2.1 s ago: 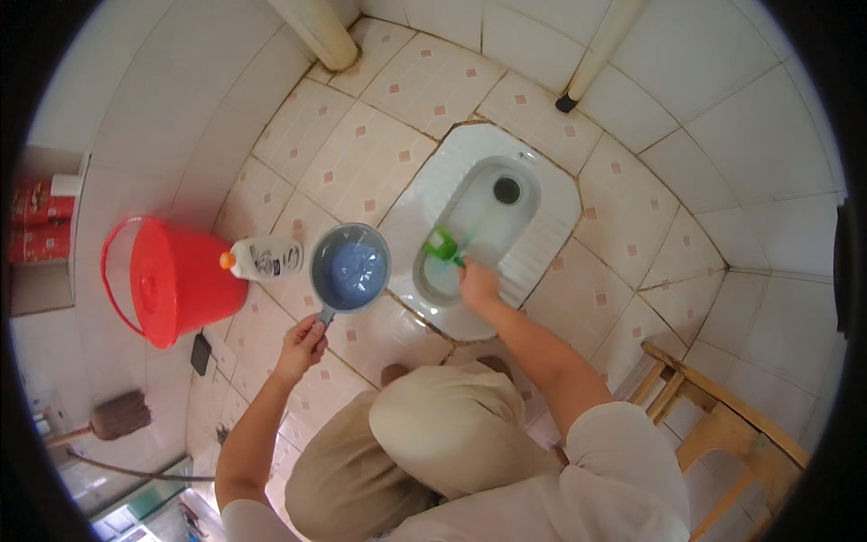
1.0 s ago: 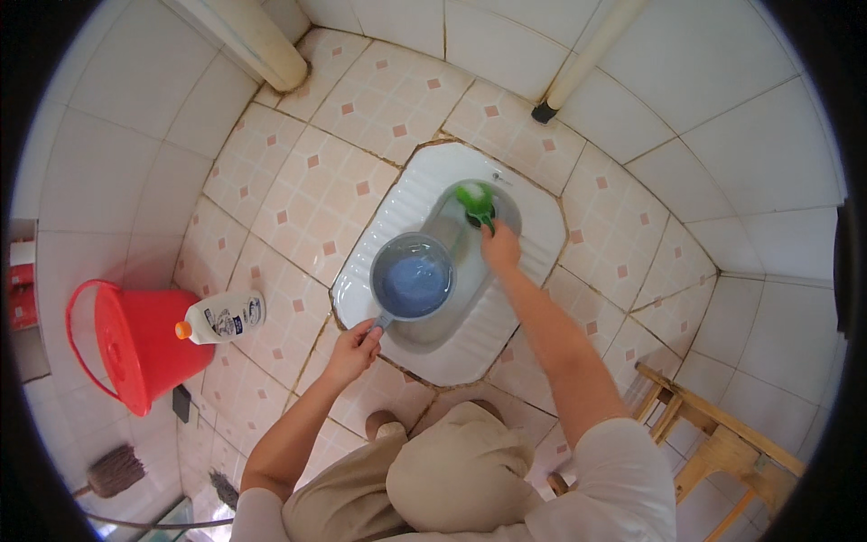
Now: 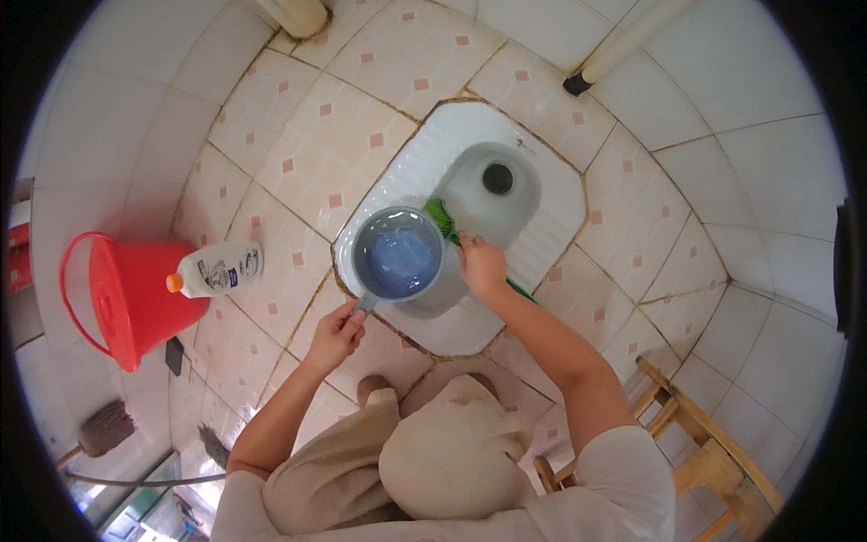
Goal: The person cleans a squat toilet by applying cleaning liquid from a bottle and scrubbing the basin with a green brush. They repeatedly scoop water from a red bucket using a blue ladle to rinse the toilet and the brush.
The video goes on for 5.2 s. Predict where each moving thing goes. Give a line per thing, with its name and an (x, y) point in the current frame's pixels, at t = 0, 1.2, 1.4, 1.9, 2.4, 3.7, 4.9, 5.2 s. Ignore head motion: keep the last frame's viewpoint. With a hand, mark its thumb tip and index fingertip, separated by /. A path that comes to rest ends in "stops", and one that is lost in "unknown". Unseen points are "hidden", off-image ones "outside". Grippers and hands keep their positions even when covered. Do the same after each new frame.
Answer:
blue plastic ladle: (397, 255) (355, 313) (367, 313) (379, 298) (354, 287) (388, 289) (381, 303) (374, 294)
green long-handled brush: (455, 237) (454, 228) (474, 234) (472, 223) (453, 249) (508, 275) (455, 206) (466, 239)
left hand: (361, 313)/(368, 306) (334, 370)/(335, 357) (341, 364)/(339, 351) (347, 351)/(345, 338) (331, 347)/(336, 336) (352, 344)/(354, 332) (351, 357)/(349, 344) (342, 351)/(341, 337)
right hand: (462, 250)/(463, 233) (459, 261)/(458, 261) (463, 265)/(458, 269) (469, 255)/(470, 253) (453, 251)/(452, 253) (455, 271)/(452, 266) (467, 244)/(469, 245) (452, 276)/(452, 275)

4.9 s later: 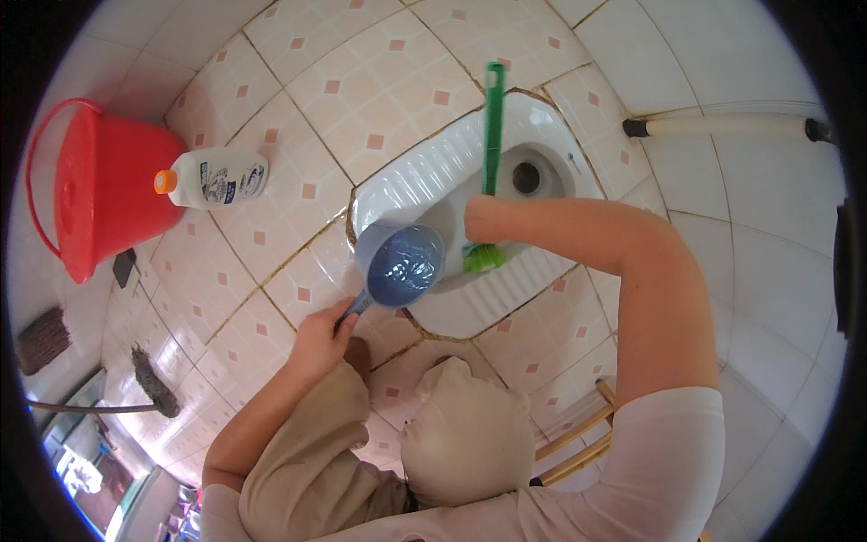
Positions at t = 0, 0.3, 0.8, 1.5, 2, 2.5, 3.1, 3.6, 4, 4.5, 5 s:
blue plastic ladle: (400, 266) (395, 254) (387, 241) (372, 232) (382, 233) (379, 228) (368, 228) (384, 244) (404, 248) (385, 236) (378, 224)
green long-handled brush: (489, 190) (488, 224) (459, 219) (499, 261) (551, 216) (524, 215) (521, 196) (512, 206) (498, 224) (497, 229) (559, 241)
left hand: (353, 317)/(351, 300) (345, 308)/(345, 291) (338, 295)/(338, 277) (326, 292)/(326, 276) (334, 291)/(337, 276) (334, 288)/(335, 271) (324, 291)/(326, 278) (337, 299)/(335, 281) (355, 305)/(354, 285) (341, 298)/(338, 278) (333, 289)/(331, 269)
right hand: (489, 230)/(489, 231) (463, 256)/(462, 255) (473, 227)/(472, 220) (465, 258)/(465, 248) (513, 201)/(518, 199) (480, 218)/(480, 208) (498, 232)/(498, 226) (485, 242)/(486, 233) (464, 255)/(462, 247) (473, 252)/(472, 245) (523, 237)/(523, 228)

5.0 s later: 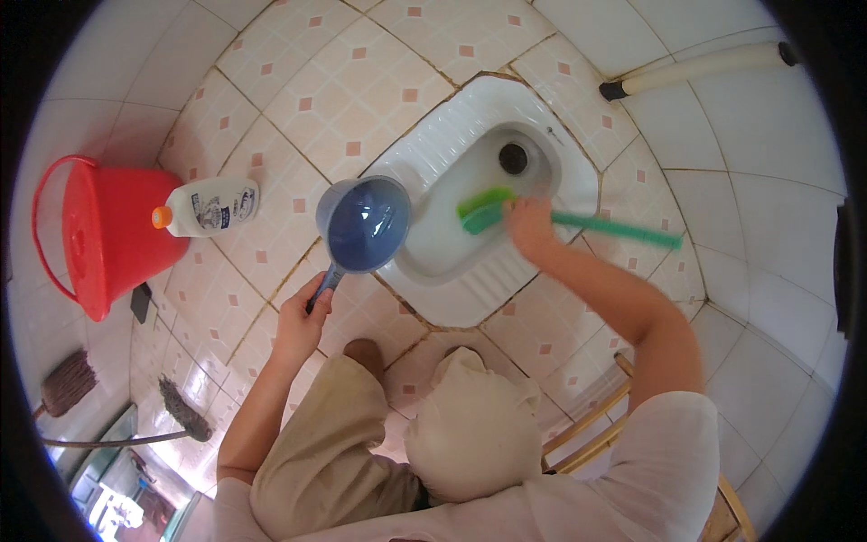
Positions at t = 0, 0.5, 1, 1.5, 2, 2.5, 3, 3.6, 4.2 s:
blue plastic ladle: (364, 226) (382, 220) (403, 208) (391, 214) (392, 222) (406, 220) (408, 217) (371, 231) (416, 262)
green long-handled brush: (553, 217) (438, 242) (519, 154) (494, 186) (447, 233) (495, 229) (502, 165) (434, 248) (483, 228)
left hand: (329, 294)/(326, 276) (344, 283)/(341, 264) (363, 268)/(361, 250) (354, 277)/(354, 256) (358, 294)/(360, 269) (370, 293)/(373, 270) (369, 292)/(373, 268) (342, 305)/(344, 279) (379, 318)/(386, 291)
right hand: (515, 218)/(514, 209) (446, 251)/(451, 243) (512, 168)/(523, 166) (483, 188)/(494, 190) (447, 236)/(456, 234) (454, 252)/(458, 249) (502, 201)/(505, 201) (444, 250)/(444, 248) (502, 257)/(487, 234)

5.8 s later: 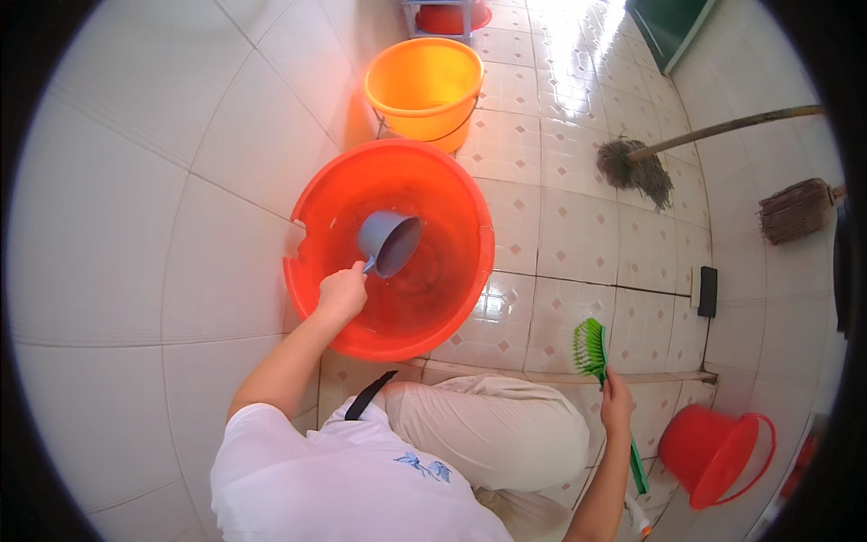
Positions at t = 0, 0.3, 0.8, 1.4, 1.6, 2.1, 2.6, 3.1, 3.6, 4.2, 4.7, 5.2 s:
blue plastic ladle: (389, 244) (415, 249) (430, 240) (634, 409) (618, 480) (548, 515) (547, 527) (533, 541) (543, 540) (550, 528) (550, 533) (547, 537)
green long-handled brush: (603, 381) (607, 424) (610, 470) (534, 528) (502, 535) (496, 519) (512, 513) outside (516, 518) (490, 525) outside (513, 538)
left hand: (362, 276)/(358, 275) (381, 274)/(385, 279) (366, 275)/(372, 284) (606, 402)/(594, 401) (617, 464)/(606, 458) (560, 505)/(558, 495) (553, 520)/(550, 512) (539, 536)/(539, 527) (548, 534)/(548, 525) (555, 520)/(553, 512) (555, 526)/(558, 518) (553, 530)/(554, 523)
right hand: (607, 385)/(608, 371) (613, 429)/(616, 416) (613, 468)/(612, 461) (539, 529)/(543, 522) (509, 536)/(512, 531) (499, 521)/(499, 516) (514, 515)/(515, 511) outside/(503, 541) (513, 520)/(512, 516) (508, 514)/(508, 510) outside (501, 528)/(501, 526)

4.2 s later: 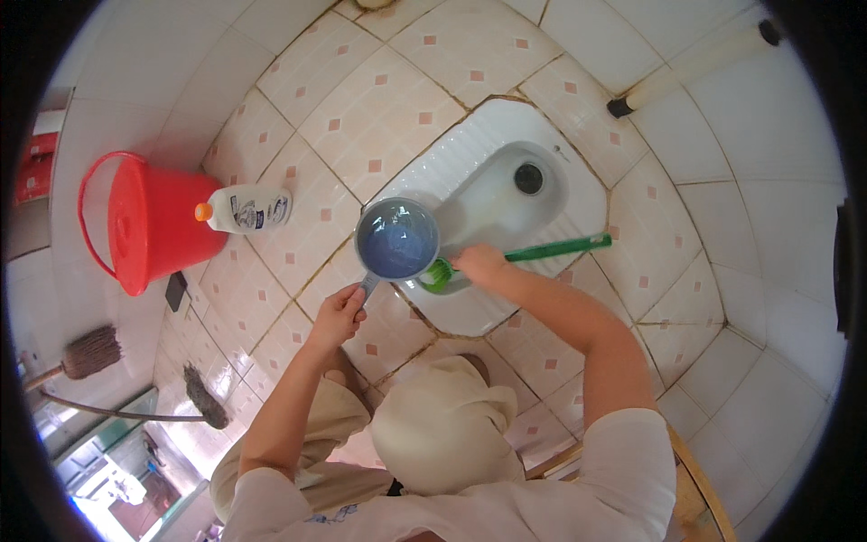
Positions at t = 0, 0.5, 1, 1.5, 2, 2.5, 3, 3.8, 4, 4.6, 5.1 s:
blue plastic ladle: (397, 241) (394, 247) (400, 249) (390, 252) (395, 209) (424, 203) (455, 166) (464, 215) (440, 231) (419, 222) (375, 205)
green long-handled brush: (504, 257) (538, 158) (500, 192) (447, 262) (478, 251) (492, 239) (515, 174) (554, 228) (531, 259) (513, 243) (511, 235)
left hand: (361, 291)/(368, 288) (360, 294)/(359, 286) (362, 297)/(364, 290) (361, 301)/(358, 290) (358, 254)/(359, 242) (378, 252)/(377, 240) (416, 213)/(412, 205) (432, 265)/(428, 252) (410, 285)/(407, 270) (375, 293)/(380, 269) (358, 282)/(356, 259)
right hand: (463, 266)/(462, 266) (542, 192)/(543, 187) (495, 239)/(496, 237) (452, 266)/(451, 269) (457, 226)/(457, 229) (480, 218)/(477, 222) (515, 187)/(511, 188) (534, 231)/(535, 224) (505, 260)/(505, 252) (480, 243)/(479, 239) (493, 233)/(496, 225)

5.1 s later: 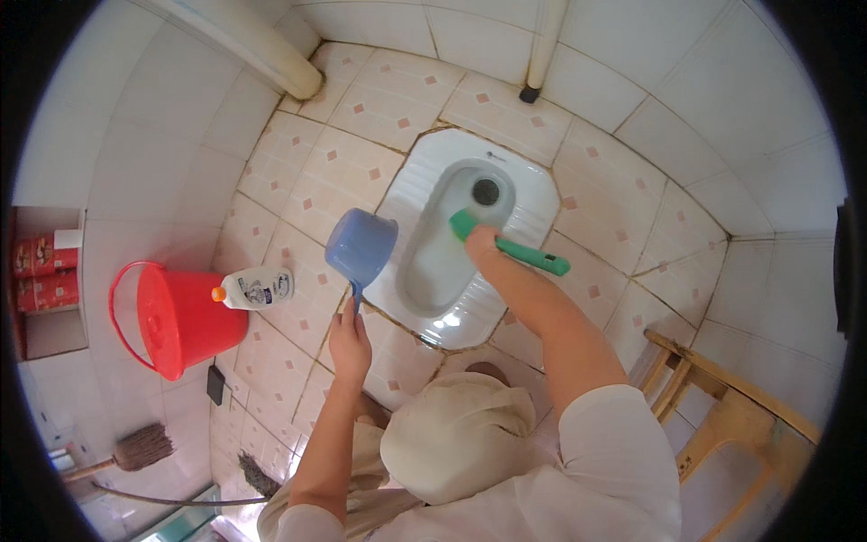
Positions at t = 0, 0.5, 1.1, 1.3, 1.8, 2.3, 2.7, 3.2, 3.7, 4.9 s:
blue plastic ladle: (360, 247) (363, 230) (390, 222) (394, 229) (384, 260) (272, 433) (452, 517) (531, 509) (476, 532) hidden
green long-handled brush: (501, 244) (529, 255) (569, 245) (656, 228) (748, 236) hidden hidden hidden hidden hidden
white cleaner bottle with orange cap: (255, 287) (255, 287) (255, 287) (255, 287) (255, 287) (255, 287) (255, 287) (255, 287) (226, 302) (69, 312)
left hand: (363, 313)/(357, 295) (353, 291)/(352, 276) (368, 284)/(368, 269) (369, 288)/(371, 273) (357, 318)/(366, 319) (281, 486)/(288, 475) (487, 526)/(486, 518) (548, 493)/(544, 489) (453, 530)/(457, 526) (88, 460)/(88, 447)
right hand: (484, 247)/(485, 240) (492, 238)/(488, 239) (534, 230)/(532, 230) (619, 231)/(614, 224) (728, 229)/(731, 220) (507, 186)/(474, 170) (282, 245)/(262, 247) (257, 269)/(229, 265) (219, 283)/(209, 279) (59, 298)/(59, 296)

